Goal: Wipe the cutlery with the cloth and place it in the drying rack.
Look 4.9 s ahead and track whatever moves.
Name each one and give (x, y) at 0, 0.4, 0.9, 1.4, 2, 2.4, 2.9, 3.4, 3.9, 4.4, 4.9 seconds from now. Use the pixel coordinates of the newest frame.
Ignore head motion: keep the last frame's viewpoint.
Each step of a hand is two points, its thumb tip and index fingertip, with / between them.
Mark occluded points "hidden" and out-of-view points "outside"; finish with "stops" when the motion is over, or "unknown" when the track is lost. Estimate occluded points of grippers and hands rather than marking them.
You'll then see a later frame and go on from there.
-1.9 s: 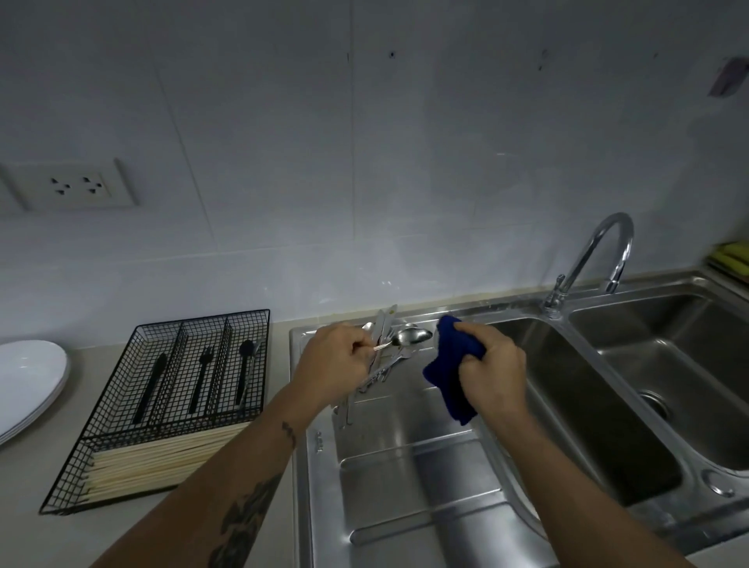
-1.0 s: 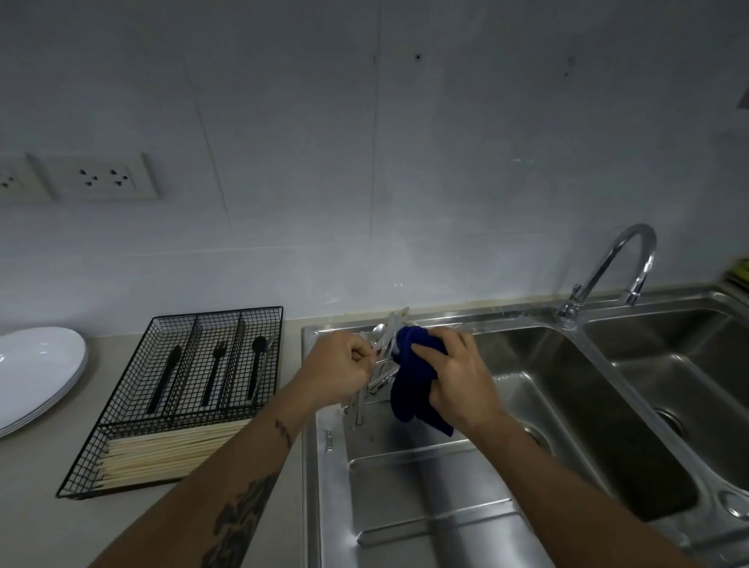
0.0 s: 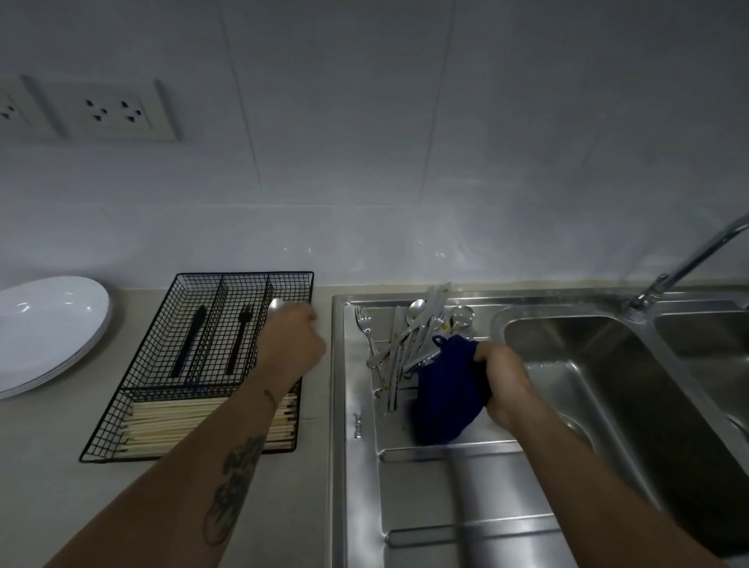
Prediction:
blue cloth: (449, 389) (472, 383) (474, 384) (463, 383) (460, 379) (478, 337) (491, 365) (523, 378) (479, 373) (500, 375) (505, 386)
steel spoon: (406, 331) (406, 331) (410, 323) (402, 315) (416, 296) (426, 281) (447, 303) (483, 325) (468, 329) (468, 330) (473, 337)
left hand: (305, 334)/(312, 323) (399, 318)/(408, 325) (413, 302)/(399, 305) (406, 275)/(399, 282) (407, 264)/(409, 265) (406, 252)/(407, 251) (418, 300)/(414, 290) (445, 321)/(436, 307) (429, 323)/(437, 326) (421, 327)/(428, 325) (445, 323)/(453, 328)
right hand: (471, 366)/(461, 358) (492, 355)/(480, 349) (494, 360)/(483, 356) (482, 358)/(471, 350) (478, 352)/(469, 346) (493, 315)/(481, 299) (506, 374)/(496, 331) (549, 381)/(541, 349) (503, 384)/(497, 335) (541, 372)/(529, 329) (536, 360)/(517, 342)

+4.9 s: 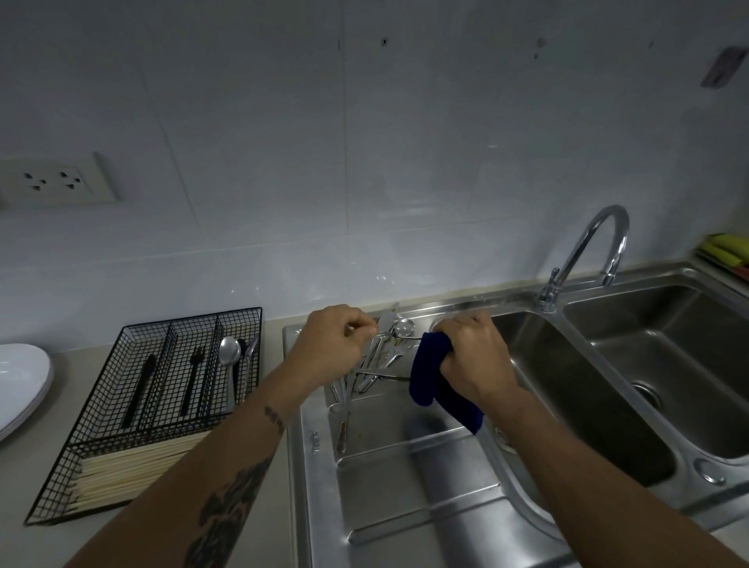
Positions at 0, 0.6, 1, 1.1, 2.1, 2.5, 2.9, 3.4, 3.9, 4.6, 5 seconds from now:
blue cloth: (433, 375) (419, 368) (420, 389) (419, 394) (412, 342) (416, 333) (452, 348) (419, 332) (418, 340) stops
steel spoon: (401, 337) (389, 334) (383, 329) (385, 327) (395, 336) (397, 338) (395, 336) (389, 342) (387, 349) (379, 348) (375, 346)
left hand: (373, 327)/(379, 330) (351, 322)/(357, 329) (347, 300)/(349, 314) (360, 307)/(365, 317) (383, 346)/(388, 355) (382, 348)/(385, 361) (366, 344)/(368, 361) (370, 348)/(375, 361) (379, 355)/(384, 366) (362, 338)/(371, 349) (372, 354)/(374, 353)
right hand: (453, 348)/(437, 336) (441, 367)/(427, 328) (446, 365)/(417, 341) (442, 370)/(414, 343) (438, 350)/(416, 320) (397, 362)/(412, 316) (464, 370)/(444, 333) (434, 374)/(417, 328) (438, 376)/(418, 335) (431, 383)/(414, 333) (427, 373)/(415, 322)

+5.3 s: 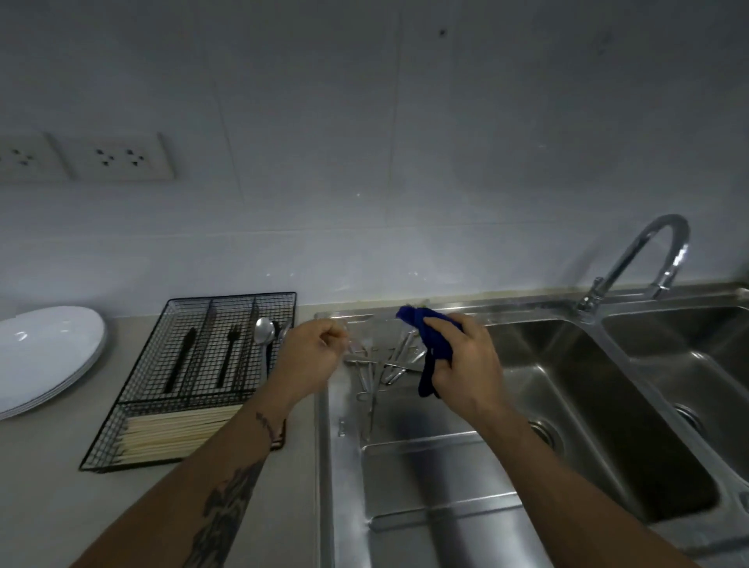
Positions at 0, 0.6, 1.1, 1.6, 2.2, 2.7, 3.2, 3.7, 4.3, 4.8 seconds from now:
blue cloth: (432, 340) (421, 353) (484, 360) (491, 359) (493, 363) (493, 345) (462, 334) (445, 345) (455, 340) (443, 336)
steel spoon: (350, 335) (267, 344) (261, 348) stops
left hand: (347, 340)/(350, 344) (273, 344)/(275, 355) (383, 337)/(394, 337) (419, 344)/(414, 341) (425, 337)/(418, 336) (422, 320)/(425, 330) (416, 348)/(429, 349) (410, 354)/(424, 357) (403, 348)/(414, 350) (394, 341)/(406, 356)
right hand: (443, 363)/(430, 318) (430, 356)/(417, 325) (493, 356)/(484, 325) (498, 356)/(490, 328) (502, 362)/(496, 333) (497, 360)/(489, 325) (474, 368)/(459, 325) (462, 392)/(440, 341) (464, 377)/(455, 323) (459, 378)/(443, 328)

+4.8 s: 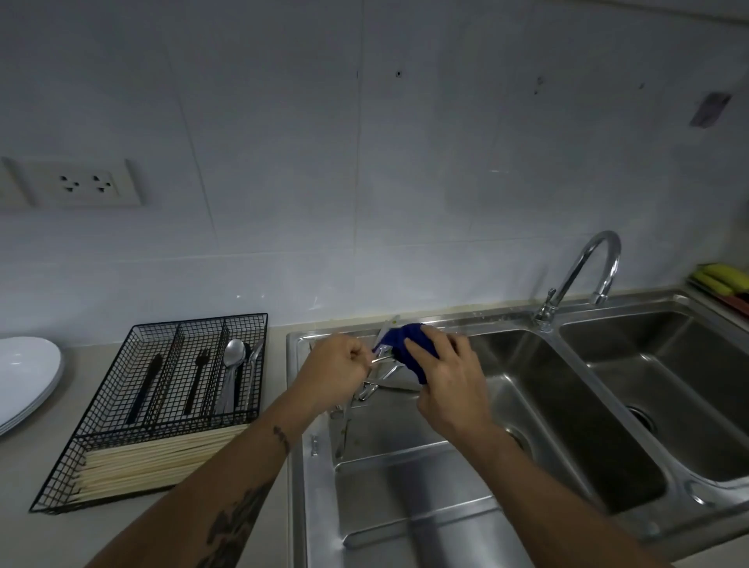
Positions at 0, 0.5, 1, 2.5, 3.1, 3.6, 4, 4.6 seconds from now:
blue cloth: (410, 348) (425, 348) (419, 369) (406, 365) (423, 350) (421, 340) (416, 352) (388, 351)
steel spoon: (378, 357) (380, 361) (358, 400) (373, 368) (392, 350) (381, 352) (365, 357) (362, 357)
left hand: (363, 355)/(375, 369) (365, 356)/(372, 372) (374, 374)/(381, 379) (364, 359)/(369, 349) (367, 348)/(380, 354) (362, 346)/(373, 348) (346, 347)/(358, 351) (346, 346)/(356, 353)
right hand: (426, 387)/(409, 340) (439, 382)/(421, 337) (428, 372)/(416, 336) (416, 387)/(403, 339) (438, 370)/(425, 329) (425, 387)/(410, 336) (409, 392)/(385, 345) (406, 386)/(381, 344)

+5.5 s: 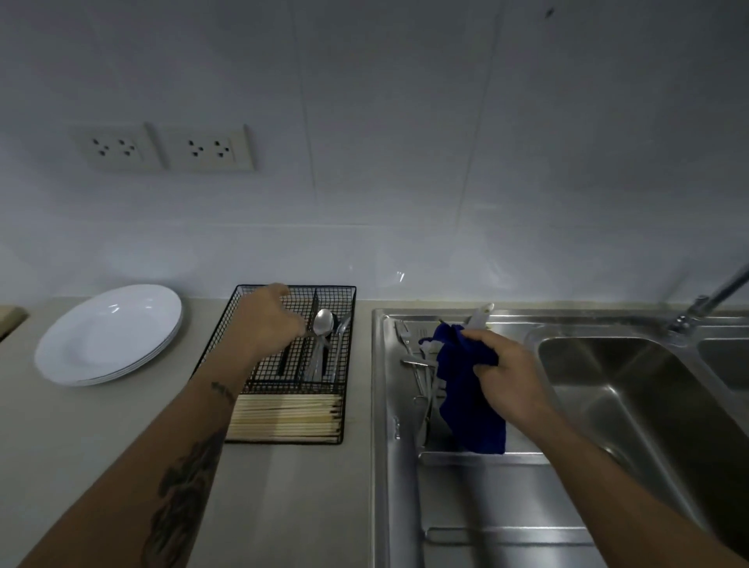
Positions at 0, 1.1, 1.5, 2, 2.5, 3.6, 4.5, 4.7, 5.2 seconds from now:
blue cloth: (468, 389) (472, 369) (484, 378) (483, 378) (462, 338) (467, 344) (427, 353) (431, 348) (450, 343)
steel spoon: (302, 328) (323, 330) stops
steel fork: (410, 350) (410, 350) (415, 355) (409, 304) (427, 329) (441, 351) (384, 355) (389, 354) (371, 380)
left hand: (302, 324)/(302, 306) (374, 315)/(377, 320) (415, 338)/(404, 338) (398, 290)/(402, 291) (435, 350)/(437, 335) (419, 346)/(433, 368) (372, 348)/(384, 363) (377, 349)/(387, 362) (382, 368)/(391, 364)
right hand: (486, 367)/(458, 335) (488, 357)/(471, 320) (499, 367)/(483, 332) (498, 360)/(502, 338) (479, 365)/(460, 328) (476, 383)/(456, 330) (443, 389)/(431, 331) (446, 392)/(433, 334) (469, 365)/(455, 318)

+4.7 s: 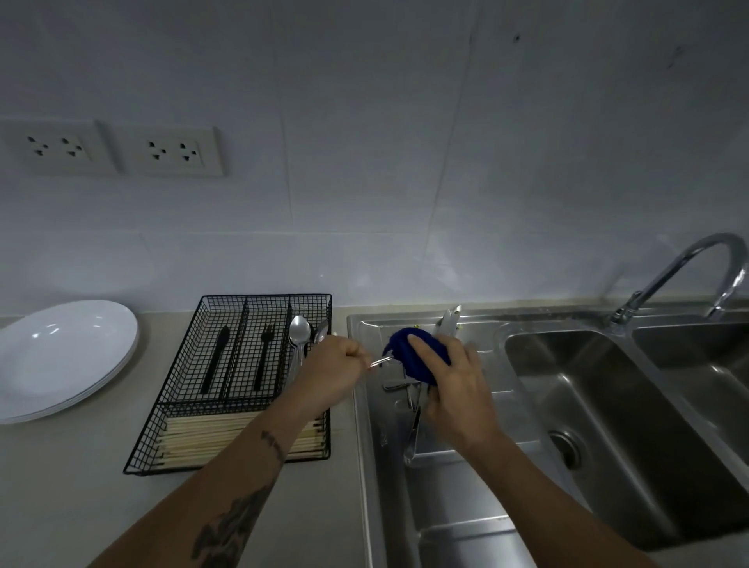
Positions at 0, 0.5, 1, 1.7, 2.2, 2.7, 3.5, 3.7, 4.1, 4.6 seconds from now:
blue cloth: (415, 353) (433, 347) (401, 361) (411, 357) (358, 358) (340, 360) (435, 348) (448, 356) (479, 375) (478, 379)
steel fork: (378, 362) (359, 389) (363, 354) (369, 354) (330, 362) (302, 342) (268, 361) stops
steel fork: (408, 367) (408, 367) (408, 367) (408, 367) (408, 367) (408, 367) (408, 367) (408, 367) (410, 359) (404, 327)
left hand: (365, 358)/(376, 370) (370, 376)/(379, 371) (356, 349)/(355, 343) (346, 359)/(351, 348) (315, 351)/(328, 360) (293, 342)/(302, 336) (271, 328)/(271, 333) (340, 325)/(350, 328) (414, 363)/(401, 370) (399, 336)/(404, 347)
right hand: (432, 394)/(417, 339) (452, 366)/(437, 322) (414, 380)/(401, 339) (423, 387)/(417, 342) (375, 394)/(358, 348) (353, 380)/(348, 347) (447, 339)/(432, 317) (461, 347)/(443, 324) (494, 368)/(472, 345) (495, 374)/(473, 348)

